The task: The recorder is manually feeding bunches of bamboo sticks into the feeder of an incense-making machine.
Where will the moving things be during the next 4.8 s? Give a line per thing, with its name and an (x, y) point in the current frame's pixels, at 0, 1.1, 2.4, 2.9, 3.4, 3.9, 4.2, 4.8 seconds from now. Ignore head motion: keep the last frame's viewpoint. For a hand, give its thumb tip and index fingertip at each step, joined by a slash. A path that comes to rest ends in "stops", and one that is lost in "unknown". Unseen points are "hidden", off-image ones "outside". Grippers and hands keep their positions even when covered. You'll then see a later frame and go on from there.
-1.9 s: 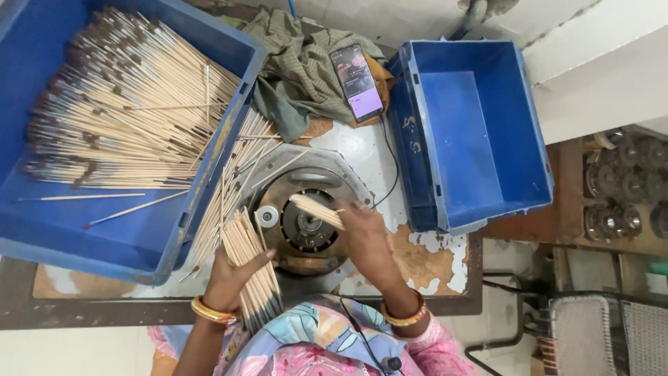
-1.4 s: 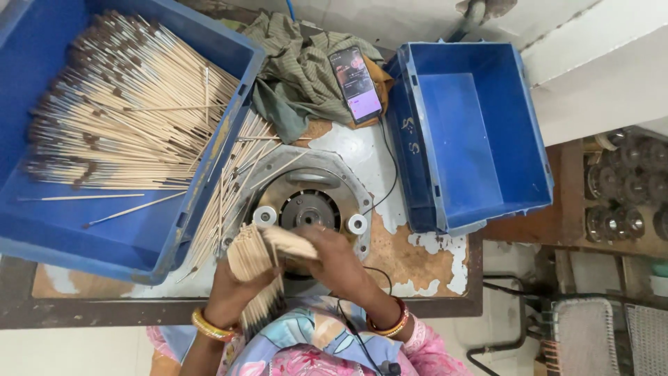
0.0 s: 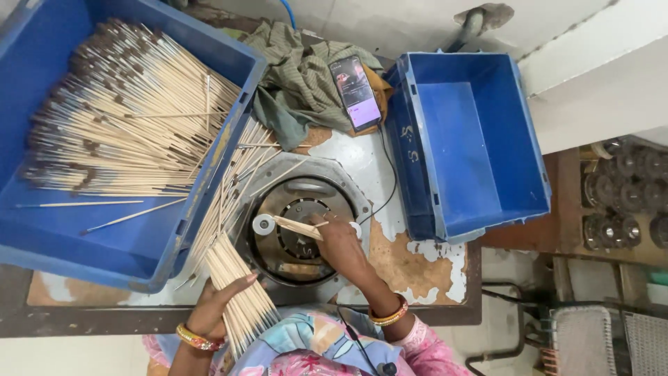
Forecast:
large bundle of wooden sticks with dark tips: (239, 292) (260, 273) (243, 292) (257, 267) (256, 276) (243, 286) (257, 271) (242, 284)
small bunch of wooden sticks with dark tips: (303, 229) (282, 267) (302, 232) (316, 219) (297, 248) (303, 224) (293, 252) (304, 224)
left hand: (251, 276)/(251, 266) (281, 280)/(278, 252) (256, 280)/(255, 266) (274, 269)/(271, 254) (278, 279)/(272, 256) (254, 274)/(255, 266) (277, 279)/(277, 257) (256, 278)/(255, 263)
right hand: (320, 236)/(313, 216) (300, 273)/(294, 255) (318, 239)/(314, 221) (332, 243)/(328, 219) (306, 253)/(303, 233) (322, 235)/(315, 213) (301, 257)/(302, 238) (318, 232)/(315, 221)

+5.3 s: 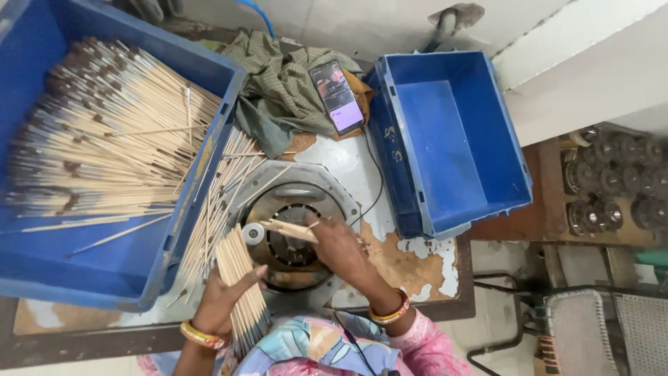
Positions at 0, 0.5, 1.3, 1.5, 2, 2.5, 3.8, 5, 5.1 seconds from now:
large bundle of wooden sticks with dark tips: (243, 287) (252, 282) (251, 272) (238, 268) (243, 282) (255, 287) (72, 186) (43, 189) (49, 192)
small bunch of wooden sticks with dark tips: (294, 231) (275, 274) (274, 267) (313, 226) (313, 226) (303, 240) (418, 202) stops
left hand: (257, 274)/(252, 265) (273, 288)/(270, 260) (272, 277)/(267, 255) (262, 267)/(257, 258) (263, 286)/(257, 268) (276, 297)/(272, 278) (90, 182)/(110, 147) (90, 189)/(96, 175) (92, 194)/(100, 179)
right hand: (314, 239)/(311, 223) (294, 275)/(289, 259) (289, 270)/(287, 252) (319, 248)/(315, 231) (308, 242)/(305, 235) (289, 260)/(303, 264) (418, 181)/(424, 180) (428, 184)/(433, 186) (428, 183)/(432, 185)

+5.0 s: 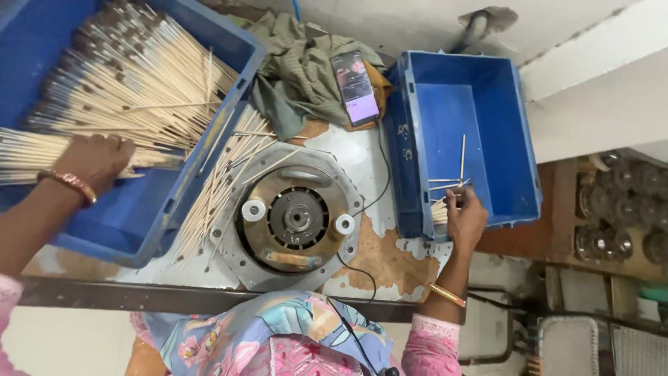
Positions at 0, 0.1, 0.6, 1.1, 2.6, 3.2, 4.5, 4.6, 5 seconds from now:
large bundle of wooden sticks with dark tips: (73, 157) (78, 160) (99, 143) (140, 155) (247, 272) (249, 276) (248, 274) (256, 275) (262, 281)
small bunch of wooden sticks with dark tips: (443, 210) (442, 210) (443, 210) hidden (459, 215) stops
small bunch of wooden sticks with dark tips: hidden hidden hidden hidden hidden hidden (282, 249) (291, 251) (295, 253)
left hand: (116, 162)/(123, 148) (118, 166)/(127, 152) (137, 154)/(114, 137) (159, 149)/(126, 128) (254, 249)/(257, 236) (258, 262)/(259, 240) (272, 275)/(267, 238) (277, 277)/(276, 238) (287, 273)/(291, 240)
right hand: (449, 191)/(454, 193) (449, 190)/(453, 193) (450, 188)/(455, 192) (442, 184)/(447, 189) (258, 268)/(249, 236) (239, 207)/(246, 200) (301, 245)/(299, 239) (297, 260)/(298, 249) (300, 259)/(301, 256)

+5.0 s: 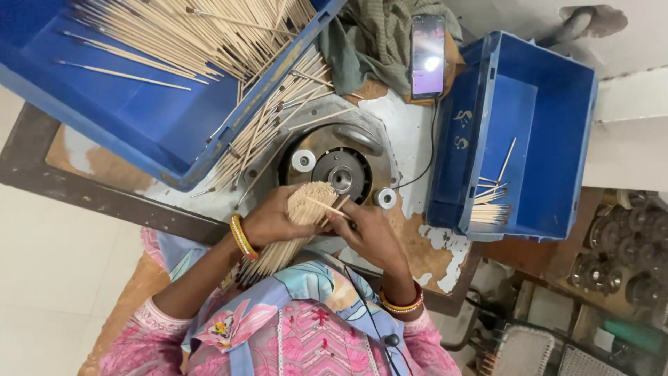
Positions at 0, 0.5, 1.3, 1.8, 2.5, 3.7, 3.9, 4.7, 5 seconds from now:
large bundle of wooden sticks with dark tips: (290, 228) (252, 232) (259, 231) (291, 228) (282, 226) (265, 224) (268, 223) (265, 225) (274, 223)
small bunch of wooden sticks with dark tips: (329, 208) (346, 188) (346, 178) (324, 216) (315, 206) (341, 179) (343, 182) (349, 177) (362, 180)
left hand: (319, 227)/(327, 193) (268, 210)/(266, 189) (281, 211)/(274, 182) (313, 227)/(319, 194) (301, 228)/(305, 191) (281, 208)/(276, 186) (284, 213)/(279, 184) (280, 214)/(278, 188) (296, 220)/(289, 182)
right hand: (334, 216)/(333, 213) (359, 194)/(358, 180) (364, 194)/(363, 180) (350, 224)/(348, 211) (338, 215)/(337, 197) (361, 193)/(360, 179) (348, 195)/(344, 181) (349, 194)/(355, 183) (354, 195)/(355, 185)

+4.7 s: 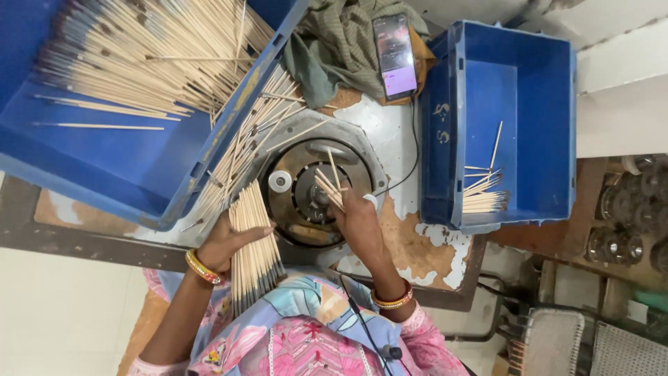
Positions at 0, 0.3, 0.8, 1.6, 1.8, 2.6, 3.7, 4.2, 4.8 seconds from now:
large bundle of wooden sticks with dark tips: (254, 245) (261, 243) (261, 248) (263, 250) (252, 254) (253, 254) (272, 245) (254, 252) (264, 243)
small bunch of wooden sticks with dark tips: (331, 189) (344, 191) (327, 192) (326, 191) (321, 197) (319, 197) (301, 228) (321, 196) (328, 191)
left hand: (267, 233)/(264, 208) (281, 238)/(273, 201) (273, 225)/(268, 206) (271, 225)/(268, 207) (262, 238)/(256, 215) (264, 242)/(259, 219) (295, 246)/(300, 212) (270, 237)/(265, 215) (274, 226)/(269, 208)
right hand: (333, 206)/(338, 194) (337, 206)/(338, 196) (352, 214)/(348, 195) (346, 207)/(348, 204) (338, 206)/(335, 193) (335, 208)/(332, 191) (328, 240)/(327, 221) (338, 207)/(335, 188) (343, 210)/(350, 192)

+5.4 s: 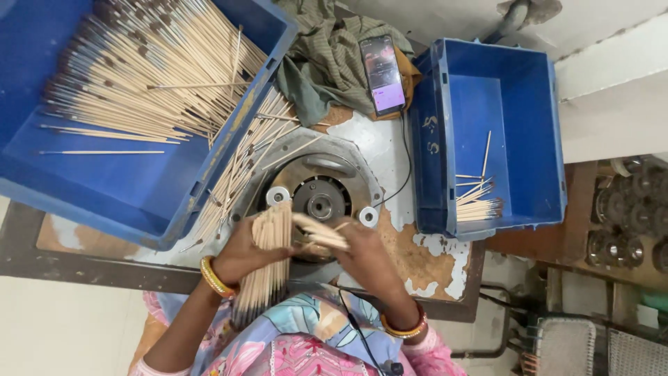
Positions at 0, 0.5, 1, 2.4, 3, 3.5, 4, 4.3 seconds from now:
large bundle of wooden sticks with dark tips: (266, 259) (255, 256) (255, 263) (263, 259) (261, 254) (250, 261) (259, 258) (250, 261)
small bunch of wooden sticks with dark tips: (323, 232) (319, 205) (319, 204) (329, 228) (306, 230) (317, 202) (362, 222) (319, 206)
left hand: (289, 252)/(289, 224) (269, 250)/(262, 226) (271, 254)/(267, 226) (287, 247)/(282, 222) (281, 252)/(278, 223) (261, 248)/(257, 228) (279, 253)/(281, 232) (265, 253)/(260, 230)
right hand: (330, 238)/(327, 225) (329, 221)/(327, 201) (342, 220)/(338, 202) (331, 236)/(332, 225) (311, 237)/(312, 223) (337, 218)/(334, 195) (337, 238)/(333, 225) (334, 217)/(332, 199)

